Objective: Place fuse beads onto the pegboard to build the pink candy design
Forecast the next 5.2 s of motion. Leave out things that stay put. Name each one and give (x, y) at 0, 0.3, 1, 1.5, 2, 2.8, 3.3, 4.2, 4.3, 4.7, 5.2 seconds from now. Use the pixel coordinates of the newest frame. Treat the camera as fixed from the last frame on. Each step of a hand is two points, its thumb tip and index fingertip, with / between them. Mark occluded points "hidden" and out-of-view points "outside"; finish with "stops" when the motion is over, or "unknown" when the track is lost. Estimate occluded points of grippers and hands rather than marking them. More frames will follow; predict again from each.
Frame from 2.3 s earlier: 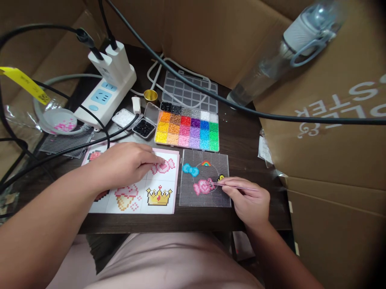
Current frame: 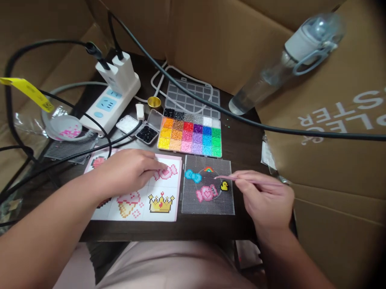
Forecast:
pink tweezers: (249, 181) (241, 192) (239, 193) (240, 193) (249, 182) (210, 144) (208, 143) (248, 187) (245, 195) (242, 198) (242, 198)
right hand: (234, 176)/(234, 180) (228, 189)/(226, 192) (225, 188)/(223, 191) (225, 189)/(222, 191) (234, 177)/(232, 180) (199, 142)/(198, 145) (198, 142)/(197, 145) (234, 182)/(233, 186) (232, 191)/(230, 193) (228, 195)/(226, 196) (228, 194)/(225, 196)

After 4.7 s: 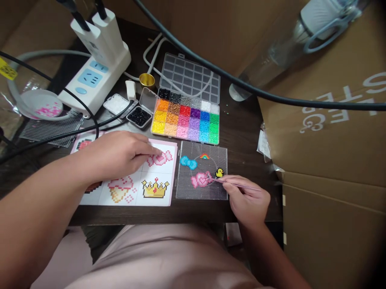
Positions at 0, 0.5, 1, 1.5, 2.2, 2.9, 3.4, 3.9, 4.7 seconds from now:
pink tweezers: (236, 184) (236, 183) (236, 183) (236, 184) (236, 184) (251, 165) (210, 126) (207, 129) (205, 129)
right hand: (223, 182)/(221, 182) (223, 181)/(220, 182) (223, 180)/(220, 182) (223, 180)/(220, 181) (222, 180)/(219, 181) (233, 161)/(232, 161) (197, 125)/(195, 127) stops

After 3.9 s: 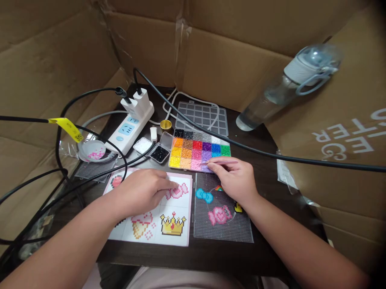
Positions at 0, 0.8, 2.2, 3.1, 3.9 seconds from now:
pink tweezers: (220, 163) (218, 163) (258, 218) (257, 222) (257, 222)
right hand: (209, 162)/(207, 164) (209, 161)/(207, 164) (244, 212)/(240, 214) (242, 216)/(238, 219) (241, 216)/(239, 218)

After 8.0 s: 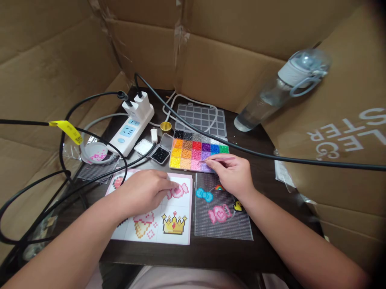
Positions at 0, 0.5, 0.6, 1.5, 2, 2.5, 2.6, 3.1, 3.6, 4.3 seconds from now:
pink tweezers: (218, 160) (215, 162) (219, 160) (216, 162) (216, 162) (218, 161) (218, 161) (241, 192) (251, 223) (260, 211)
right hand: (207, 159)/(206, 162) (206, 161)/(203, 163) (208, 160)/(205, 162) (207, 161)/(206, 164) (206, 162)/(204, 165) (208, 161)/(207, 164) (208, 160)/(207, 164) (224, 190)/(226, 191) (232, 215)/(228, 224) (254, 208)/(252, 208)

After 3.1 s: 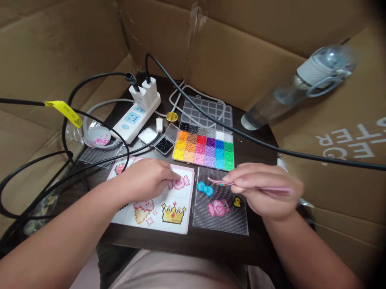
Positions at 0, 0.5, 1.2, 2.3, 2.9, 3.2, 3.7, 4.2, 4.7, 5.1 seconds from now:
pink tweezers: (249, 186) (257, 217) (261, 208) (255, 209) (264, 220) (269, 226) (263, 214) (231, 188) (229, 188) (234, 188)
left hand: (168, 178)/(179, 181) (169, 178)/(179, 180) (169, 177)/(179, 178) (170, 177)/(179, 178) (170, 177)/(179, 178) (172, 177)/(179, 177) (184, 184)/(193, 183) (198, 192)/(204, 186) (200, 195)/(204, 196) (201, 194)/(204, 196)
right hand: (230, 184)/(234, 184) (237, 208)/(233, 216) (255, 205)/(253, 204) (244, 206)/(238, 205) (254, 218)/(257, 217) (250, 223)/(257, 224) (246, 216)/(254, 215) (230, 191)/(225, 184) (227, 191)/(225, 183) (233, 190)/(232, 186)

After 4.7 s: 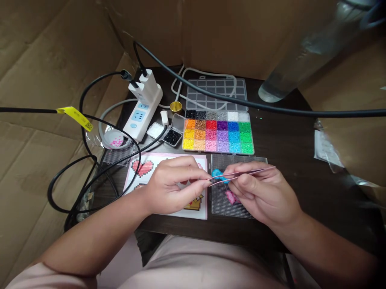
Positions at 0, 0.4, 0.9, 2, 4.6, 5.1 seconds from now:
pink tweezers: (242, 173) (248, 173) (246, 174) (244, 173) (284, 196) (283, 195)
left hand: (210, 183)/(214, 184) (211, 182)/(215, 184) (212, 184)/(215, 187) (212, 185)/(217, 187) (184, 172)/(188, 170) unknown
right hand: (240, 177)/(237, 168) (247, 175)/(246, 171) (243, 175)/(242, 172) (241, 175)/(240, 174) (266, 193)/(267, 195) (265, 192)/(265, 195)

